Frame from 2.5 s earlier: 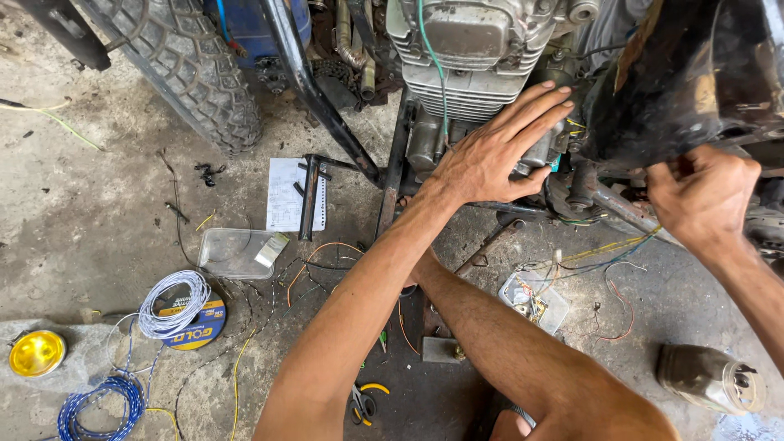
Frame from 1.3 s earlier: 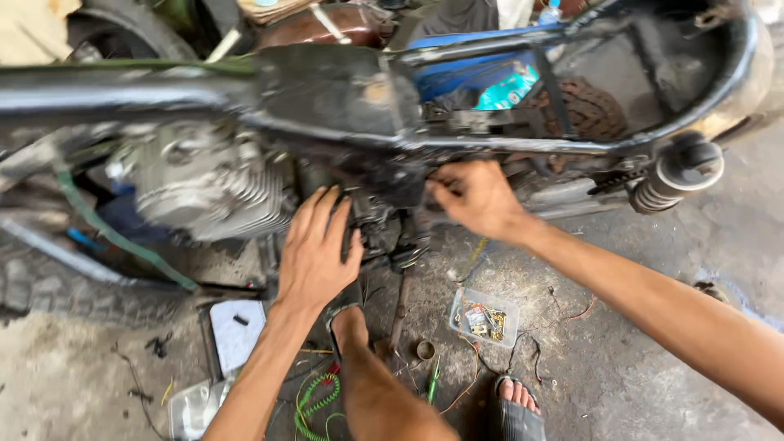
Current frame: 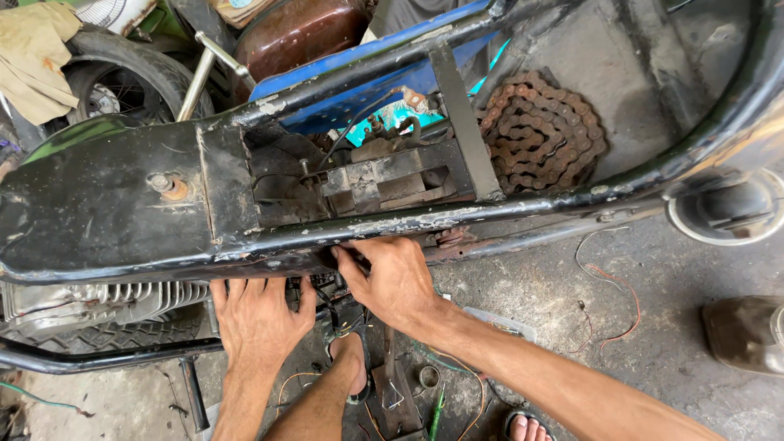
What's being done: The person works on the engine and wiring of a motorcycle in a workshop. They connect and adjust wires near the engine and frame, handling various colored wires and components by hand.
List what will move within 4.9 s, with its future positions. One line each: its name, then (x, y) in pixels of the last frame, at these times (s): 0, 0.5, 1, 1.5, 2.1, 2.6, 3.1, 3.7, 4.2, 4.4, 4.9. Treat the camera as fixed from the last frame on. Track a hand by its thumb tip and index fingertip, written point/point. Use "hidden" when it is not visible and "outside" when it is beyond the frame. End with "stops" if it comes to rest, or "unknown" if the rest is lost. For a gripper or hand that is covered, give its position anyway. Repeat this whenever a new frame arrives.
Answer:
black-sleeved wiring harness with colored wires: (359, 261) (337, 259) (338, 258) (344, 259) (356, 260) (364, 259) (340, 258) (355, 258) (356, 252) stops

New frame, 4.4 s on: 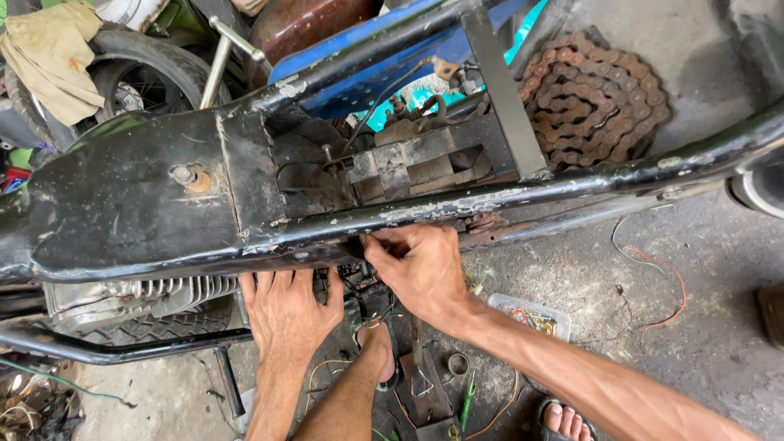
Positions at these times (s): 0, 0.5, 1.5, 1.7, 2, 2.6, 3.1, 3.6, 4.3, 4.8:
black-sleeved wiring harness with colored wires: (391, 249) (387, 245) (395, 249) (389, 256) (385, 259) (393, 254) (389, 259) (384, 261) (377, 262) (369, 264)
left hand: (329, 265)/(309, 255) (330, 265)/(308, 253) (330, 267)/(310, 256) (331, 269)/(311, 257) (330, 272)/(310, 263) (331, 274)/(312, 265) (275, 293)/(275, 272) (261, 284)/(309, 278) (237, 287)/(325, 251) (250, 302)/(308, 259)
right hand: (367, 238)/(364, 240) (367, 238)/(373, 262) (368, 244)/(366, 257) (375, 246)/(370, 250) (377, 251)/(376, 262) (369, 242)/(363, 242) (378, 252)/(397, 273) (371, 249)/(394, 275) (374, 251)/(390, 269) (374, 256)/(387, 269)

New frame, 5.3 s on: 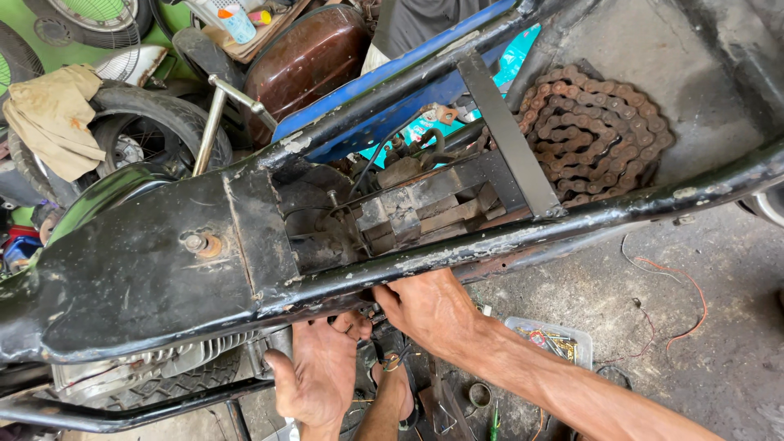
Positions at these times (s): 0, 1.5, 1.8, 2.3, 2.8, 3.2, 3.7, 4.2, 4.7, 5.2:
left hand: (266, 359)/(319, 300) (290, 363)/(324, 291) (308, 351)/(332, 296) (314, 342)/(312, 296) (309, 349)/(318, 295) (303, 359)/(317, 307) (307, 363)/(320, 300) (309, 357)/(320, 301) stops
right hand: (385, 288)/(393, 296) (390, 290)/(399, 297) (391, 291)/(401, 306) (391, 286)/(399, 297) (381, 291)/(392, 300) (403, 291)/(414, 309) (390, 292)/(397, 305) (389, 293)/(399, 300) (412, 294)/(411, 309) (398, 286)/(403, 306)

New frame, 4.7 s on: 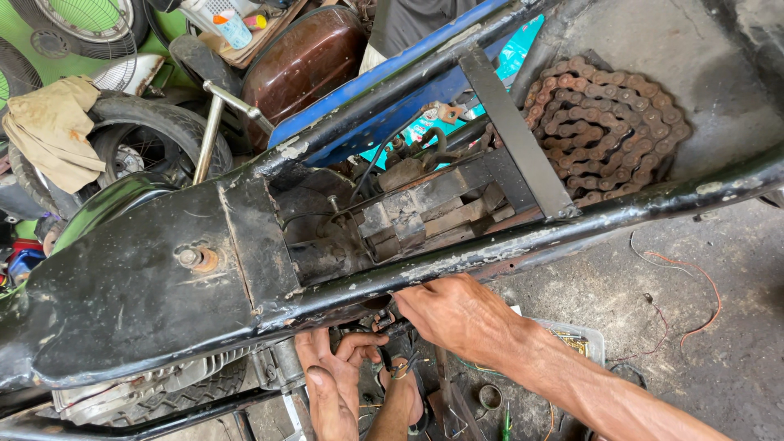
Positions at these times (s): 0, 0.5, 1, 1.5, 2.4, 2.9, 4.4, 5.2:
black-sleeved wiring harness with colored wires: (397, 321) (393, 321) (404, 318) (490, 282) (498, 299) (499, 301) (503, 329) (477, 312)
left hand: (312, 374)/(323, 307) (315, 368)/(322, 304) (320, 363)/(334, 318) (319, 360)/(327, 307) (321, 361)/(330, 311) (318, 362)/(332, 311) (293, 375)/(322, 308) (291, 385)/(325, 316)
right hand: (421, 299)/(420, 314) (405, 292)/(412, 312) (403, 306)/(433, 317) (409, 305)/(402, 312) (412, 307)/(393, 302) (400, 292)/(415, 317) (393, 296)/(425, 322) (386, 302)/(402, 314)

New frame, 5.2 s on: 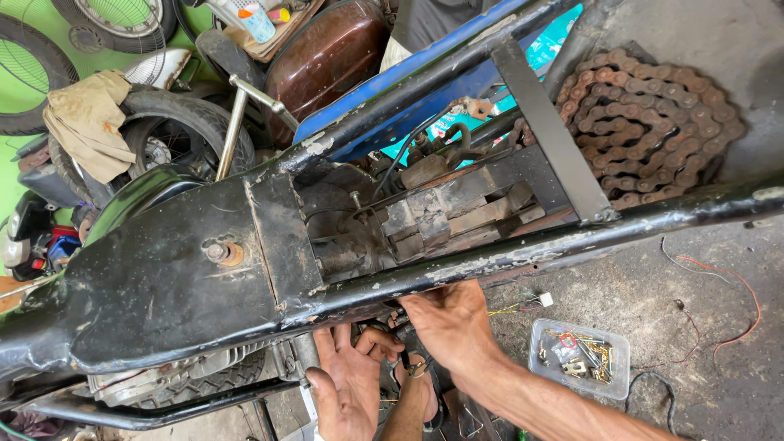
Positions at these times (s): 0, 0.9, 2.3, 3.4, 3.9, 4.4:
black-sleeved wiring harness with colored wires: (497, 310) (499, 316) (524, 317) (524, 317) (522, 310) (524, 325)
left hand: (310, 375)/(343, 308) (320, 378)/(349, 307) (313, 376)/(340, 302) (298, 370)/(344, 309) (322, 376)/(337, 294) (331, 390)/(337, 306)
right hand: (405, 296)/(421, 309) (402, 299)/(406, 310) (434, 306)/(428, 320) (429, 303)/(423, 312) (434, 314)/(420, 314) (427, 318)/(412, 313)

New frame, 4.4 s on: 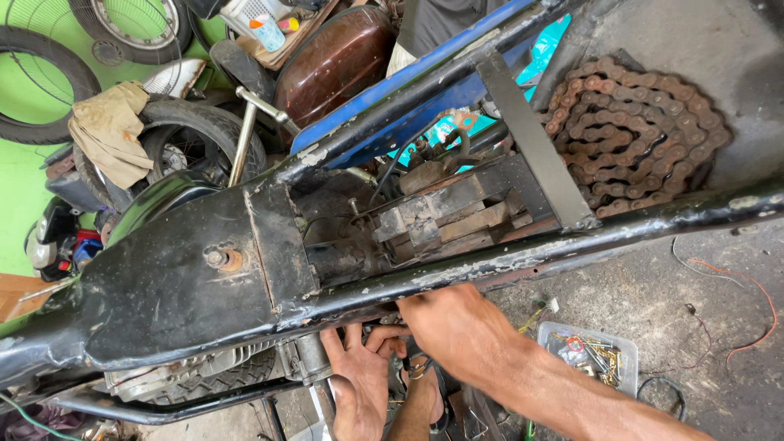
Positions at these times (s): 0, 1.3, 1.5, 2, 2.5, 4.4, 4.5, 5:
black-sleeved wiring harness with colored wires: (527, 322) (386, 381) (382, 384) (478, 351) (434, 360) (414, 371) (405, 376) (372, 389)
left hand: (334, 383)/(342, 302) (298, 403)/(304, 378) (293, 410)/(303, 380) (280, 430)/(301, 386) (282, 429)/(300, 385) (289, 424)/(297, 384) (294, 424)/(302, 384) (296, 408)/(302, 381)
right hand: (432, 315)/(417, 310) (436, 278)/(434, 265) (437, 273)/(450, 290) (579, 232)/(583, 203) (529, 254)/(566, 258) (482, 240)/(511, 250) (467, 250)/(492, 270) (435, 298)/(447, 298)

